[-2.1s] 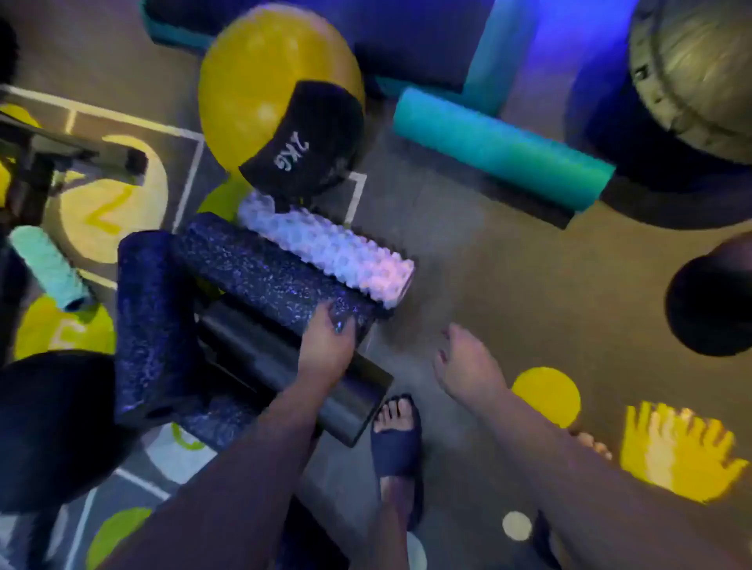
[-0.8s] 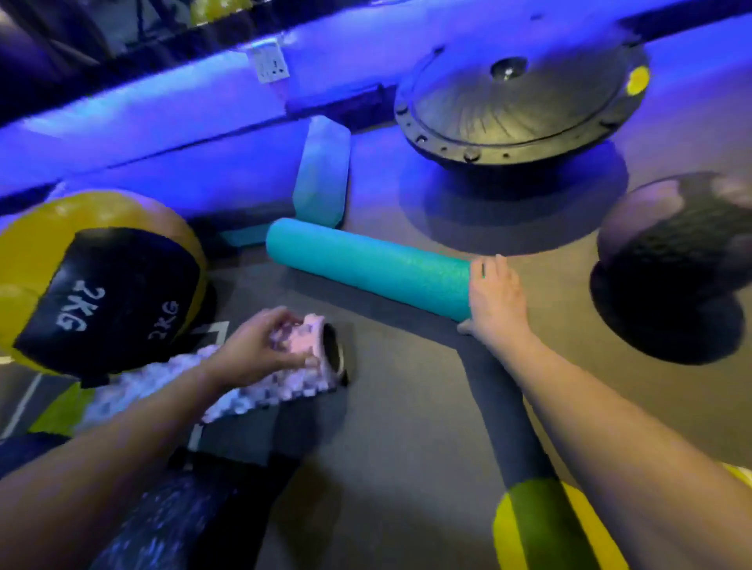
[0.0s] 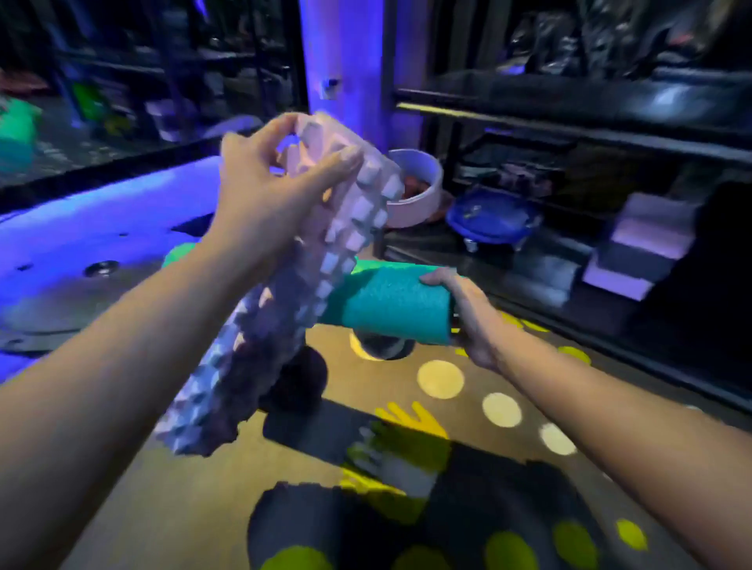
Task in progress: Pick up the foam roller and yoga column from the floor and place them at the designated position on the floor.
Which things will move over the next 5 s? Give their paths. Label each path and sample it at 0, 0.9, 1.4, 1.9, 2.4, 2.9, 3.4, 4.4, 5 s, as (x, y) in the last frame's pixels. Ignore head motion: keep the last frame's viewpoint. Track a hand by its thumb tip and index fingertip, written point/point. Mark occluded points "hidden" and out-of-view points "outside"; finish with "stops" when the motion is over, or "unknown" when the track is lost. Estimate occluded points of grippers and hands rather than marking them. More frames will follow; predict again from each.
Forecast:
teal foam roller: (358, 296) outside hidden hidden hidden hidden hidden hidden hidden
pink knobbly foam roller: (288, 288) outside hidden hidden hidden hidden hidden outside outside
left hand: (358, 153)/(332, 151) outside (136, 562)/(202, 500) unknown
right hand: (420, 283)/(424, 285) outside (342, 536)/(332, 518) unknown

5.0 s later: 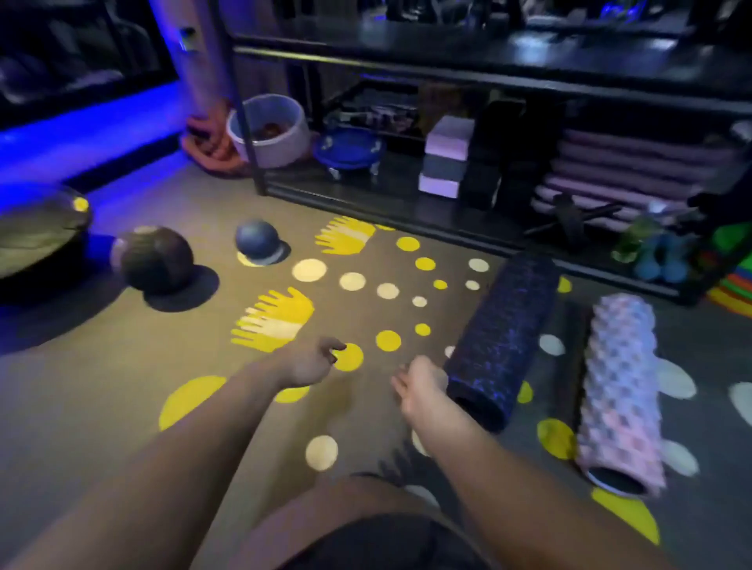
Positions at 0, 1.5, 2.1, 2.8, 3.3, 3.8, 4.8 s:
smooth black foam roller: hidden outside (474, 324) hidden hidden hidden (277, 250)
black foam roller with blue speckles: hidden hidden hidden hidden hidden outside (176, 177)
left hand: (326, 361)/(339, 354) (53, 366)/(37, 304) (384, 377)/(408, 357) outside outside outside (190, 257)/(158, 231)
right hand: (414, 365)/(406, 358) (91, 364)/(175, 284) (447, 364)/(494, 376) outside outside outside (153, 278)/(213, 298)

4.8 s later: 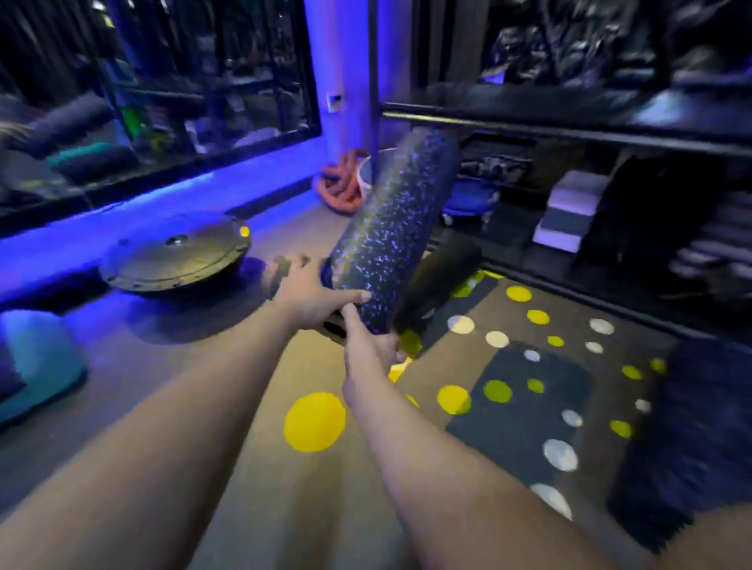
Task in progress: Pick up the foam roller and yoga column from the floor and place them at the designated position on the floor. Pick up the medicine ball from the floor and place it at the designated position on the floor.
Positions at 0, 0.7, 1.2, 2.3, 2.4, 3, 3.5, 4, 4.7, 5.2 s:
black foam roller with blue speckles: (390, 229) (463, 346) (463, 346) (463, 346) (463, 346) (463, 346) (463, 346) hidden hidden hidden
black foam roller with blue speckles: hidden hidden hidden outside outside (373, 339) (461, 357) hidden hidden hidden
left hand: (377, 292)/(341, 266) (291, 411)/(298, 386) outside outside outside (356, 366)/(366, 383) (423, 405)/(431, 388) (166, 510)/(168, 475) unknown
right hand: (341, 305)/(372, 327) (369, 386)/(374, 361) outside outside outside (400, 383)/(414, 380) (507, 391)/(518, 353) (252, 451)/(253, 440) outside unknown

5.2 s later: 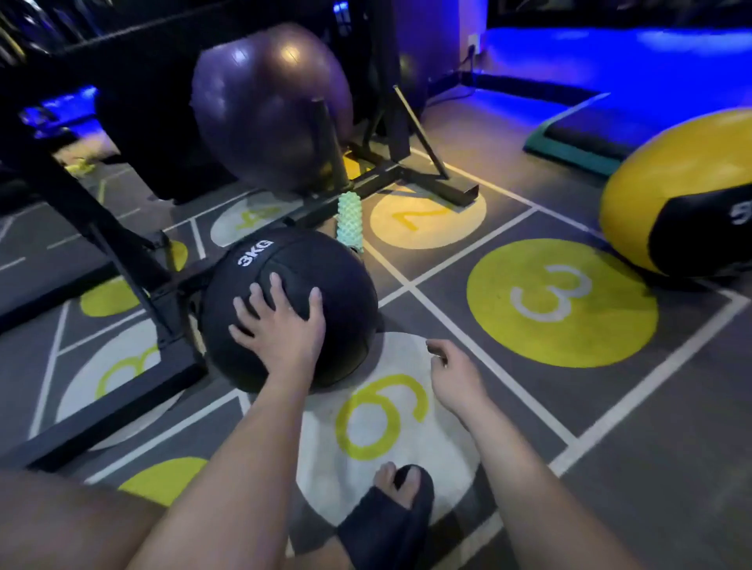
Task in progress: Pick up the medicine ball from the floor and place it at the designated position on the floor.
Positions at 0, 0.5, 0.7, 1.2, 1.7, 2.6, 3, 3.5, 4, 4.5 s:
black 3 kg medicine ball: (289, 309) (419, 304) (470, 301) (658, 343) outside outside outside outside hidden hidden
yellow and black 2 kg medicine ball: (687, 194) (687, 194) (687, 194) (687, 194) (687, 194) (687, 194) (715, 192) outside outside outside
left hand: (314, 293)/(274, 281) (419, 258)/(401, 227) (499, 245)/(458, 222) outside/(646, 230) outside outside outside/(731, 158) outside outside outside
right hand: (438, 358)/(427, 343) (548, 281)/(540, 271) (568, 276)/(563, 265) outside outside outside outside outside outside unknown

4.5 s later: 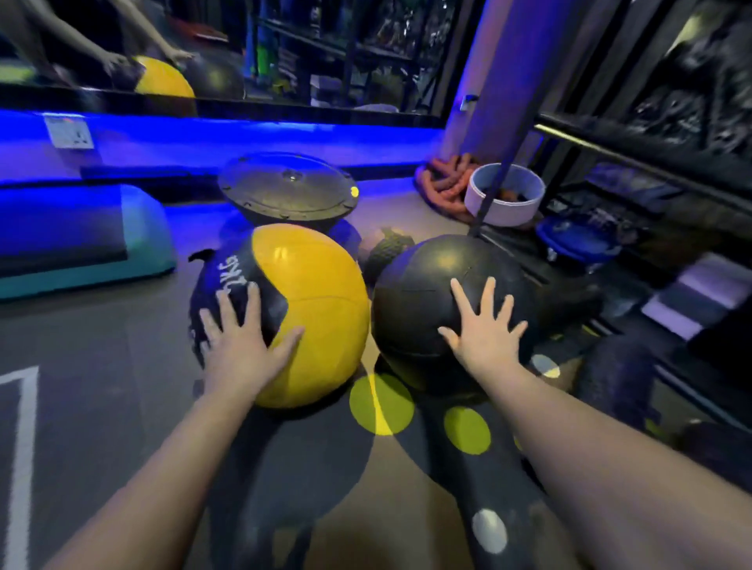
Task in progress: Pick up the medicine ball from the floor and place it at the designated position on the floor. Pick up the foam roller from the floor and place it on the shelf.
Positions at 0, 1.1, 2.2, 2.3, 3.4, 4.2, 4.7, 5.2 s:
black 3 kg medicine ball: (454, 315) (439, 291) (451, 300) stops
yellow and black 2 kg medicine ball: (280, 315) (304, 247) hidden hidden hidden hidden hidden hidden
left hand: (296, 322)/(249, 285) (335, 221)/(319, 200) (620, 315)/(620, 307) (735, 463)/(730, 460) outside outside unknown
right hand: (441, 329)/(456, 281) (394, 264)/(416, 235) (636, 436)/(666, 433) outside outside outside unknown

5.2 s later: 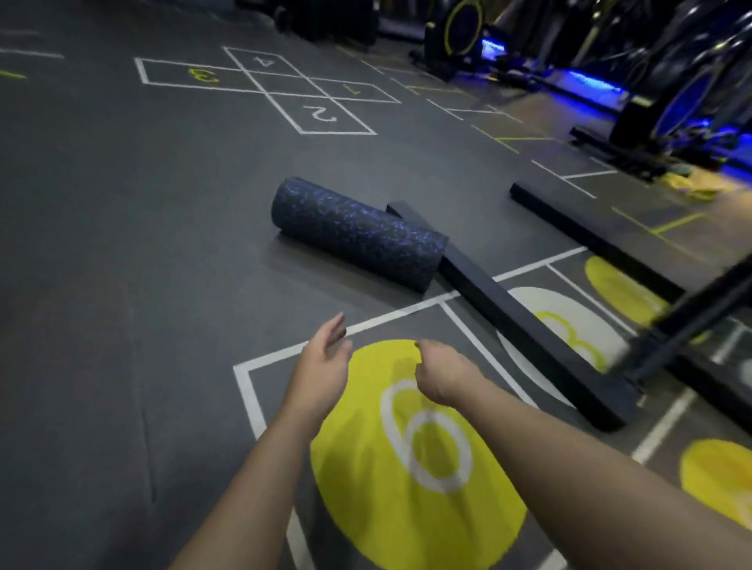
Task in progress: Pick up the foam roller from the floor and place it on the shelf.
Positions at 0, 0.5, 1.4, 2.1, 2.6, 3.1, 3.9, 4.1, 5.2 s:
black foam roller with blue speckles: (358, 233) (374, 227) (271, 363) outside hidden hidden hidden hidden hidden
left hand: (346, 342)/(343, 314) (309, 312)/(305, 289) (204, 389)/(197, 381) outside unknown
right hand: (428, 363)/(423, 347) (395, 271)/(408, 238) (280, 325)/(318, 327) outside unknown

